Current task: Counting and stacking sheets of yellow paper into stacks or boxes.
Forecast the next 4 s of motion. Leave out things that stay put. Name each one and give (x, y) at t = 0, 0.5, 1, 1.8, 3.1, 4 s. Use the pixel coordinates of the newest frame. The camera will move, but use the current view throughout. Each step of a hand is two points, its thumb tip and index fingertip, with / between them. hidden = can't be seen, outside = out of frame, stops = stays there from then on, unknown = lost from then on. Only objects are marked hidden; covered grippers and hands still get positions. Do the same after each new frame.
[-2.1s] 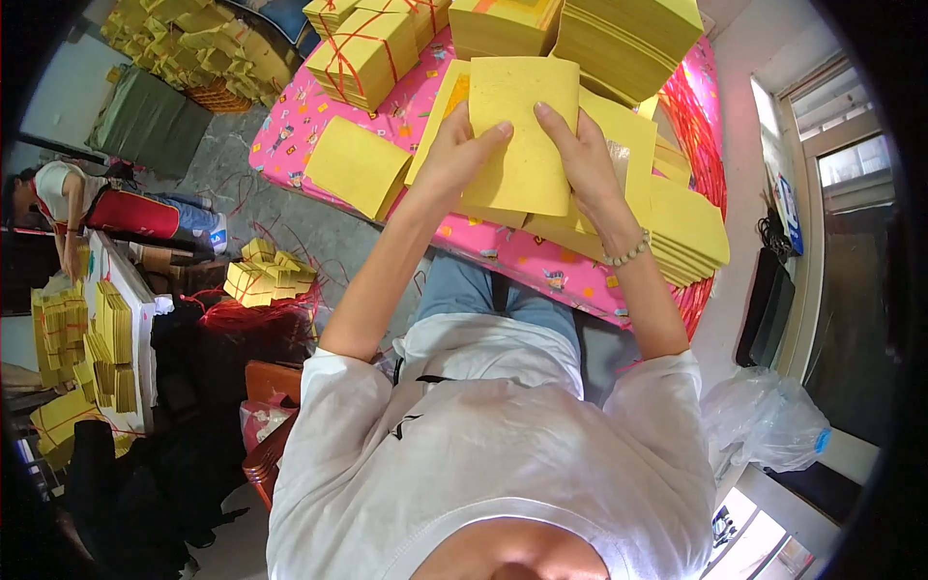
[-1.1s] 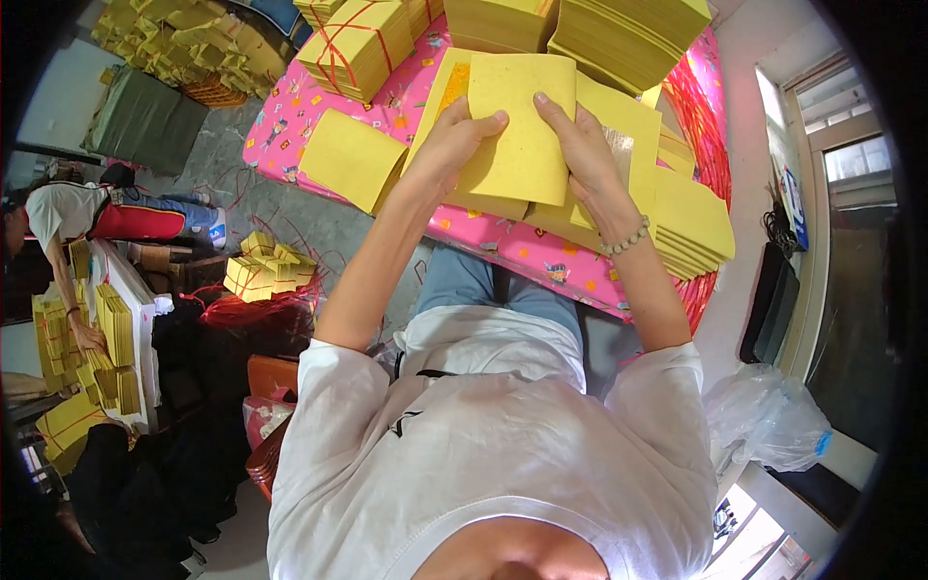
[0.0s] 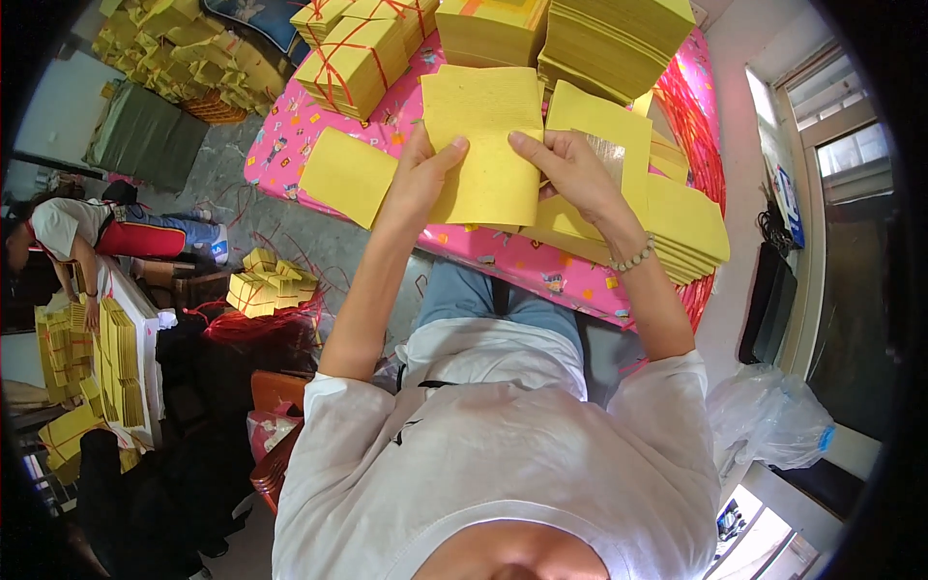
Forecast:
batch of yellow paper sheets: (484, 145) (450, 136) (383, 142) (325, 175) (354, 175) (354, 171)
left hand: (469, 138)/(465, 113) (430, 131)/(422, 106) (376, 150)/(362, 133) (315, 183)/(309, 170) (340, 182)/(307, 178) (389, 158)/(363, 138)
right hand: (514, 136)/(510, 154) (483, 161)/(485, 174) (448, 166)/(452, 172) (341, 146)/(360, 147) (382, 175)/(370, 150) (501, 214)/(502, 191)

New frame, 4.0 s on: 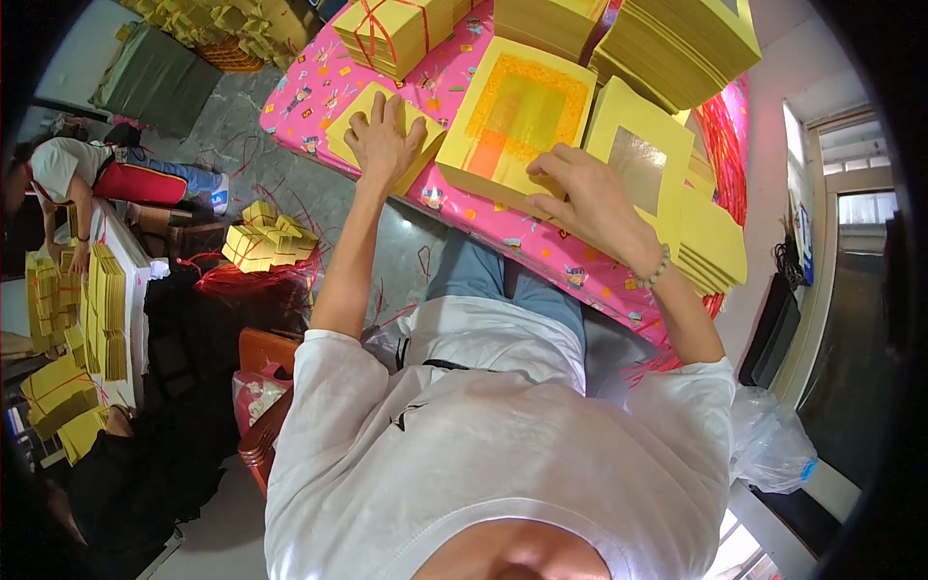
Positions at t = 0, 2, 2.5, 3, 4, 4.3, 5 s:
batch of yellow paper sheets: (519, 117) (532, 95) (559, 113) (555, 111) (571, 110) stops
left hand: (421, 122)/(396, 98) (490, 136)/(501, 121) (530, 141)/(541, 117) (533, 122)/(519, 75) (560, 103)/(561, 76) (563, 106)/(560, 70) (566, 97)/(564, 80)
right hand: (540, 198)/(544, 175) (558, 156)/(573, 139) (566, 145)/(583, 92) (549, 146)/(565, 99) (575, 118)/(591, 88) (573, 124)/(601, 89) (578, 116)/(598, 87)

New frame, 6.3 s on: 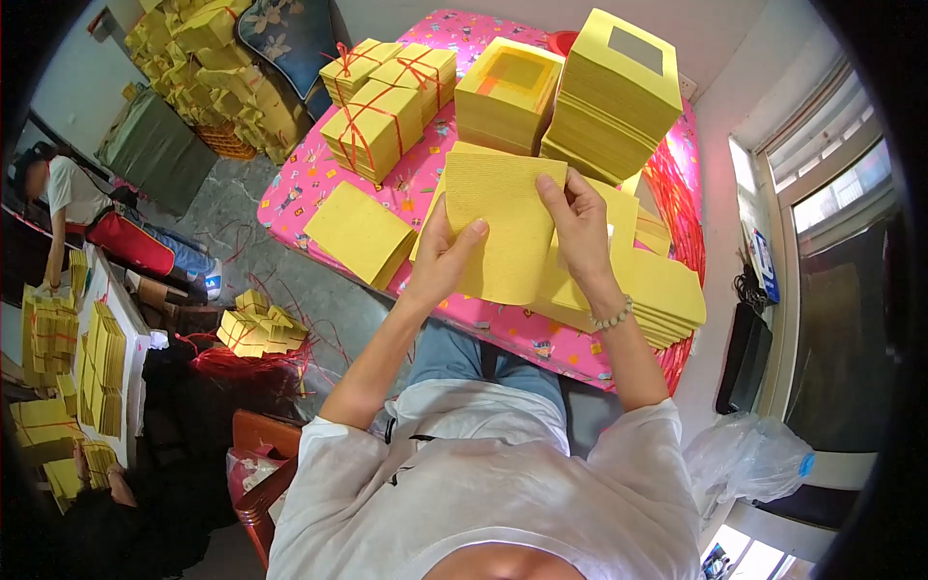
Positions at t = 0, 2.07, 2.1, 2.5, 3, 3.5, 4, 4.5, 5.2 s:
batch of yellow paper sheets: (502, 225) (362, 223) (359, 222) (346, 219) (357, 230) stops
left hand: (485, 221)/(476, 182) (349, 227)/(345, 210) (346, 227)/(342, 210) (332, 221)/(327, 211) (353, 234)/(338, 226) (359, 236)/(323, 226) (353, 231)/(340, 211) (431, 259)/(425, 239) (436, 264)/(428, 242)
right hand: (537, 182)/(528, 175) (400, 232)/(405, 233) (395, 228)/(400, 228) (380, 210)/(390, 204) (397, 227)/(406, 212) (407, 210)/(412, 194) (493, 286)/(501, 266) (497, 268)/(502, 264) (496, 265)/(504, 264)

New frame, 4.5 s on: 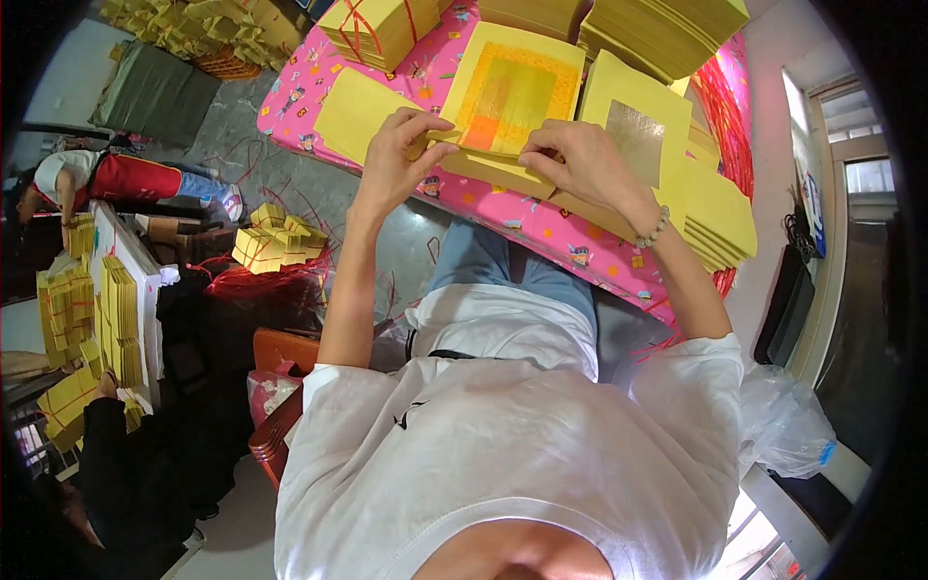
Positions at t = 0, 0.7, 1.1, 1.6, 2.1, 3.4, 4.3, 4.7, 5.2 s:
batch of yellow paper sheets: (510, 99) (513, 95) (522, 77) (524, 86) (544, 81) (544, 90) (531, 85) (526, 86) (522, 130)
left hand: (454, 148)/(446, 126) (459, 154)/(450, 130) (478, 125)/(498, 104) (489, 108)/(497, 90) (511, 106)/(489, 72) (526, 102)/(515, 58) (513, 73)/(518, 65) (508, 79)/(512, 69) (503, 127)/(498, 95)
right hand: (532, 160)/(538, 156) (531, 157)/(540, 157) (545, 126)/(557, 108) (540, 114)/(558, 62) (531, 134)/(533, 85) (549, 103)/(560, 74) (545, 65)/(537, 76) (548, 78)/(540, 90) (562, 80)/(545, 82)

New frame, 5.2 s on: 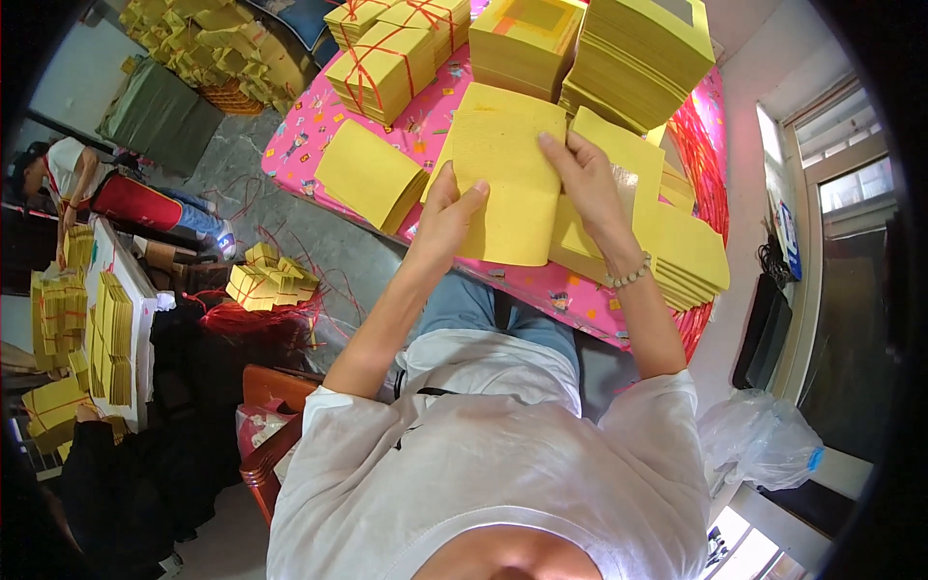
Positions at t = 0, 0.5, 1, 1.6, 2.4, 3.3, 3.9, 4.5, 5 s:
batch of yellow paper sheets: (505, 186) (440, 183) (373, 188) (340, 168) (368, 170) (366, 171) stops
batch of yellow paper sheets: hidden (497, 148) (497, 148) (497, 148) (497, 148) (497, 148) (497, 155) (498, 155) (506, 131)
left hand: (488, 183)/(485, 153) (424, 181)/(421, 159) (362, 199)/(358, 181) (333, 180)/(329, 167) (366, 182)/(335, 181) (355, 182)/(316, 183) (442, 206)/(437, 184) (453, 211)/(446, 193) (467, 168)/(473, 152)
right hand: (541, 139)/(526, 140) (476, 178)/(475, 185) (428, 218)/(448, 227) (357, 144)/(376, 145) (386, 156)/(395, 135) (500, 229)/(509, 205) (503, 209)/(512, 207) (503, 204)/(511, 206) (528, 170)/(549, 148)

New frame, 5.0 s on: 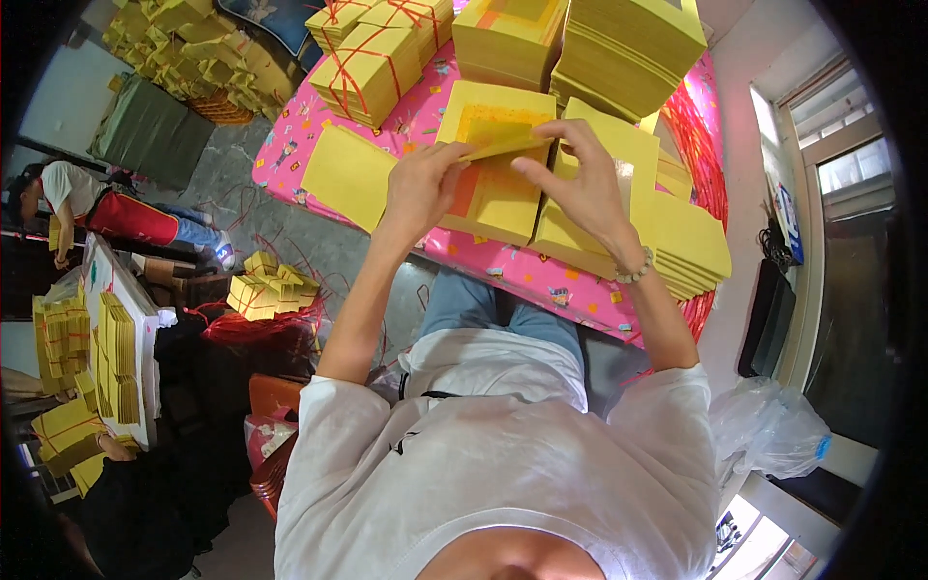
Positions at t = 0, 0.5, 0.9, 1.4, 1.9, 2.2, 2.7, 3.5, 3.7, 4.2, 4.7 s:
batch of yellow paper sheets: (497, 128) (504, 136) (508, 140) (511, 143) (510, 149) (508, 153) (512, 149) (514, 164) (510, 166) (510, 162) (495, 192)
left hand: (460, 167)/(465, 151) (476, 171)/(484, 156) (486, 161)/(460, 125) (488, 135)/(491, 111) (487, 130)/(493, 122) (485, 133)/(492, 130) (486, 133)/(490, 115) (488, 176)/(481, 157) (488, 177)/(481, 158) (488, 171)/(481, 145) (474, 188)/(464, 153)
right hand: (522, 167)/(542, 143) (504, 182)/(524, 112) (506, 175)/(510, 132) (517, 146)/(520, 123) (518, 139)/(511, 137) (519, 141)/(510, 141) (518, 146)/(516, 132) (515, 179)/(521, 138) (533, 154)/(550, 106) (532, 175)/(541, 141) (532, 156)/(527, 154)

